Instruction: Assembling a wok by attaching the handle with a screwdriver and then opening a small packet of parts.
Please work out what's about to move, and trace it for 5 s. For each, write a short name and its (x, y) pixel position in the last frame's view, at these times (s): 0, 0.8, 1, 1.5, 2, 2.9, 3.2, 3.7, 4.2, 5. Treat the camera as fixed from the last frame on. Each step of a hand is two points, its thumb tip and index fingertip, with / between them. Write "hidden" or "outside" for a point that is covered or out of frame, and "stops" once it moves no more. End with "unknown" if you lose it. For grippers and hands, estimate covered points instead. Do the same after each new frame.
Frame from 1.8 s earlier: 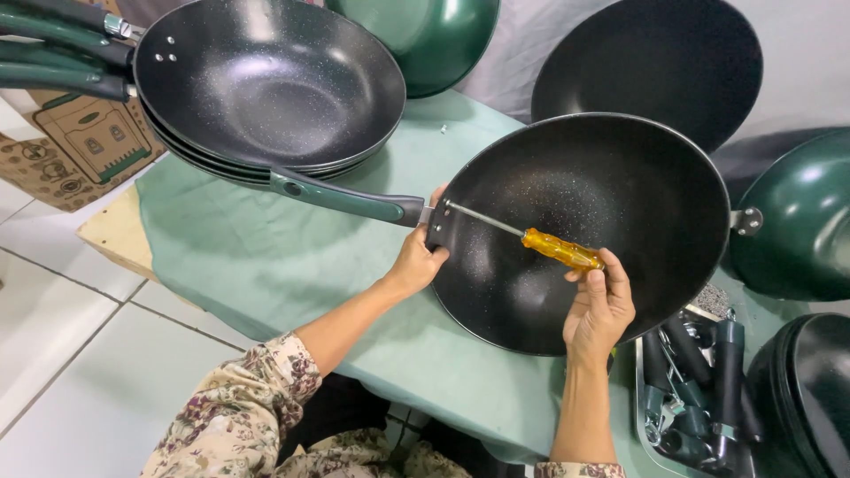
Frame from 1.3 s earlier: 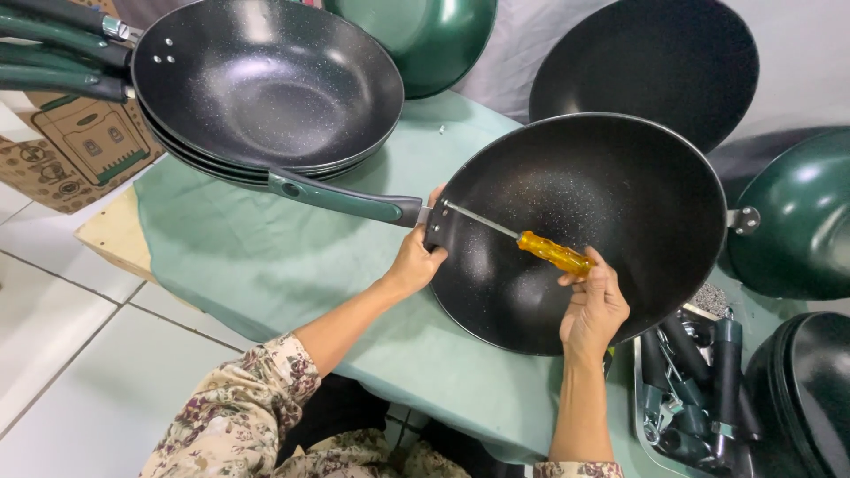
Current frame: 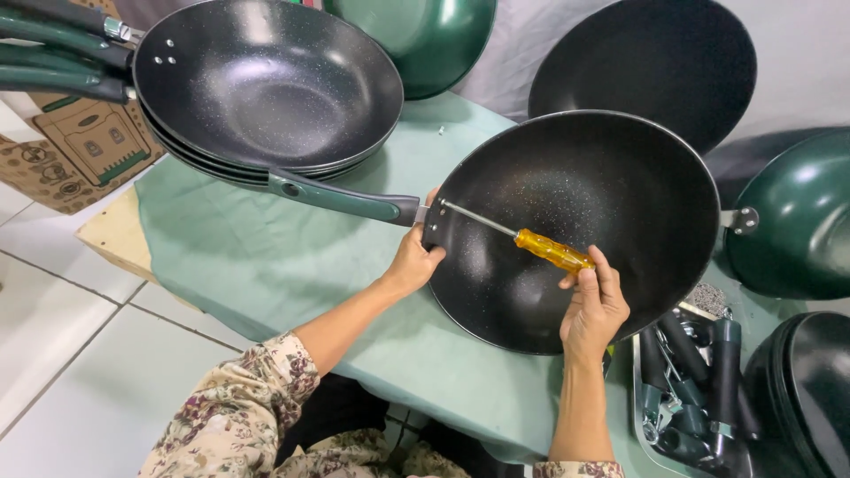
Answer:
left hand: (439, 248)/(439, 241) (438, 249)/(438, 242) (437, 249)/(438, 243) (439, 247)/(441, 242) (438, 246)/(439, 240) (443, 244)/(445, 234) (435, 248)/(438, 237) (436, 248)/(437, 238) (447, 244)/(446, 235) (453, 245)/(454, 232)

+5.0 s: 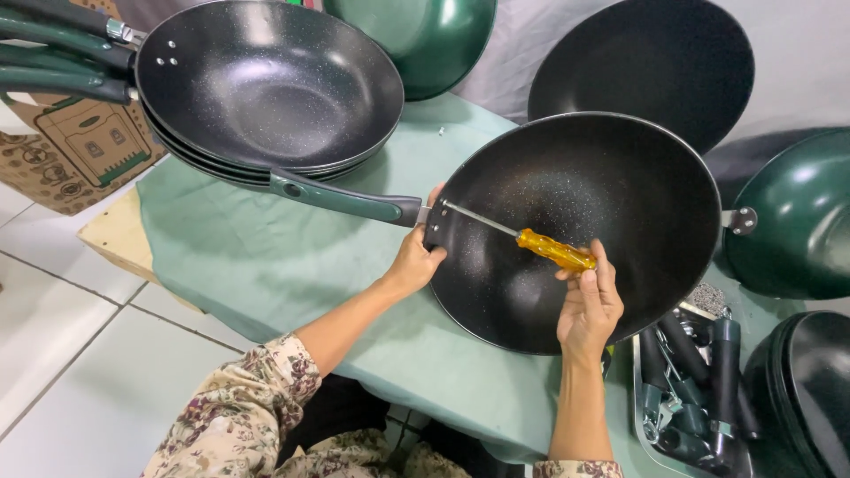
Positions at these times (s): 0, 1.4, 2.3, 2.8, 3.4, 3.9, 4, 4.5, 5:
left hand: (454, 242)/(455, 230) (445, 247)/(447, 237) (440, 245)/(444, 234) (440, 245)/(445, 231) (437, 249)/(440, 238) (446, 243)/(449, 230) (446, 243)/(449, 231) (442, 245)/(446, 234) (443, 251)/(454, 205)

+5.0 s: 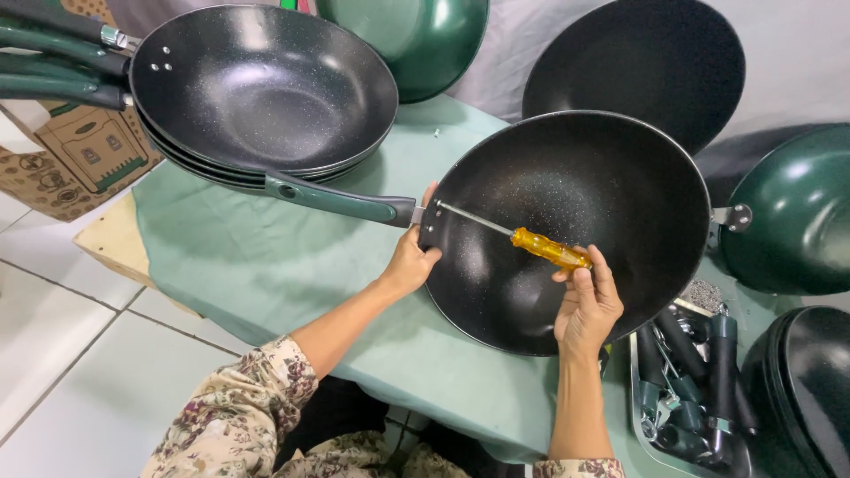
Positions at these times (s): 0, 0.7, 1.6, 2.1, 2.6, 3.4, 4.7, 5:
left hand: (438, 252)/(449, 206) (433, 247)/(435, 237) stops
right hand: (580, 268)/(596, 247) (580, 263)/(582, 246) (585, 265)/(583, 246) (580, 266)/(587, 243) (583, 265)/(578, 246) (577, 262)/(575, 249) (579, 267)/(595, 244) (581, 266)/(584, 250)

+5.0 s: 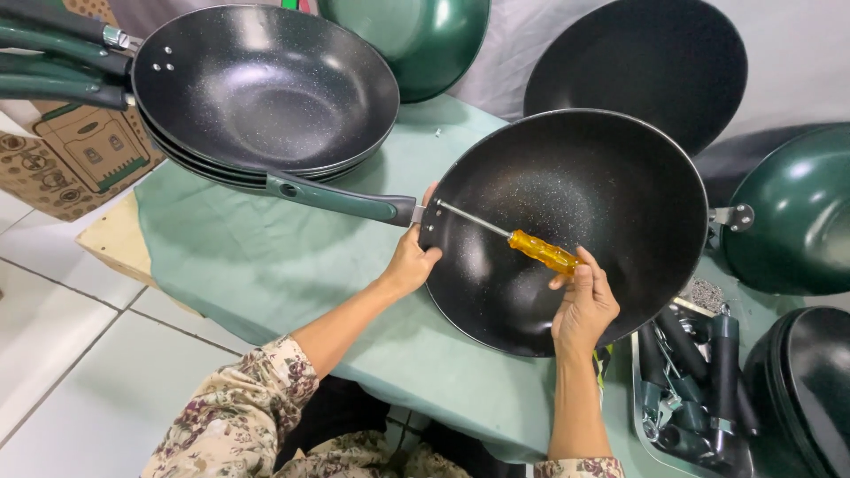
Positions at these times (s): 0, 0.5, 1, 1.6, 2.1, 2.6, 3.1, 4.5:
black wok with dark green handle: (564, 232) (563, 233) (562, 233) (561, 234) (560, 233) (558, 229) (533, 226) (484, 225)
screwdriver with amber handle: (523, 243) (524, 238) (523, 240) (522, 240) (523, 241) (522, 240) (508, 247) (560, 347)
left hand: (435, 251)/(439, 236) (435, 249)/(441, 232) (433, 251)/(438, 233) (437, 247)/(442, 230) (432, 251)/(436, 236) (427, 251)/(433, 234) (417, 253)/(426, 220) (372, 246)/(377, 165)
right hand: (583, 267)/(586, 250) (582, 270)/(594, 246) (583, 266)/(586, 246) (583, 270)/(590, 248) (583, 267)/(588, 247) (579, 267)/(584, 246) (568, 269)/(567, 253) (541, 383)/(548, 363)

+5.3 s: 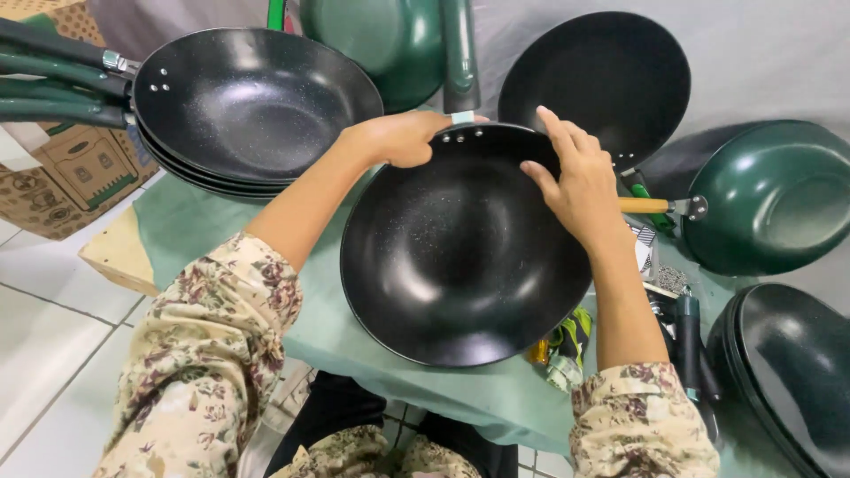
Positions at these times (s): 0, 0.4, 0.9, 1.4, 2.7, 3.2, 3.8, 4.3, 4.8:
black wok with dark green handle: (466, 244) (481, 283) (472, 249) (463, 210) (458, 187) stops
small white packet: hidden hidden hidden hidden (630, 232) (622, 226) (614, 219) stops
left hand: (418, 149)/(483, 122) (428, 156)/(465, 145) (379, 225)/(393, 197) (386, 217)/(393, 195) (587, 219)/(588, 215) (598, 214)/(603, 208) (614, 209)/(613, 205) stops
right hand: (524, 165)/(542, 109) (548, 197)/(564, 201) (566, 248)/(569, 245) (538, 260)/(547, 247) (658, 245)/(651, 234) (613, 228)/(605, 215) (651, 231)/(644, 225) (677, 261)/(666, 264) (680, 259)/(673, 260)

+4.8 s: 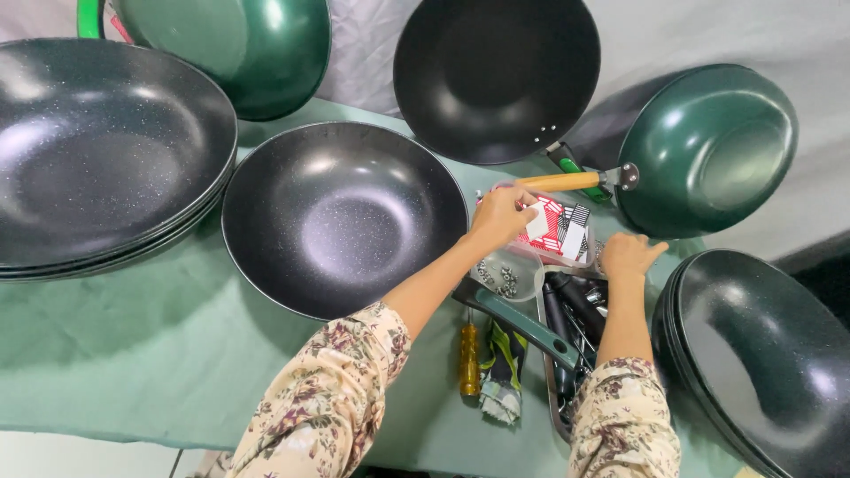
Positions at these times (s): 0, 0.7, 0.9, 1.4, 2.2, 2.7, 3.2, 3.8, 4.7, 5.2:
small white packet: (537, 222) (527, 230) (504, 244) (466, 287) (563, 244) (554, 246) (552, 244) (469, 308) (396, 364) (390, 366)
thin metal chain: hidden (605, 240) (581, 261) (534, 287) hidden hidden (604, 221) (517, 309) hidden hidden
left hand: (534, 214)/(538, 207) (520, 220)/(524, 207) (495, 234)/(498, 219) (455, 278)/(458, 263) (557, 236)/(560, 225) (553, 238)/(557, 230) (549, 236)/(554, 228) (458, 301)/(460, 283) (401, 379)/(402, 355) (390, 381)/(397, 356)
right hand: (623, 248)/(617, 248) (602, 237)/(602, 235) (593, 250)/(590, 249) (550, 272)/(542, 273) (624, 243)/(624, 241) (620, 259)/(622, 261) (622, 229)/(622, 225) (525, 303)/(520, 298) (405, 371)/(406, 362) (394, 373)/(396, 370)

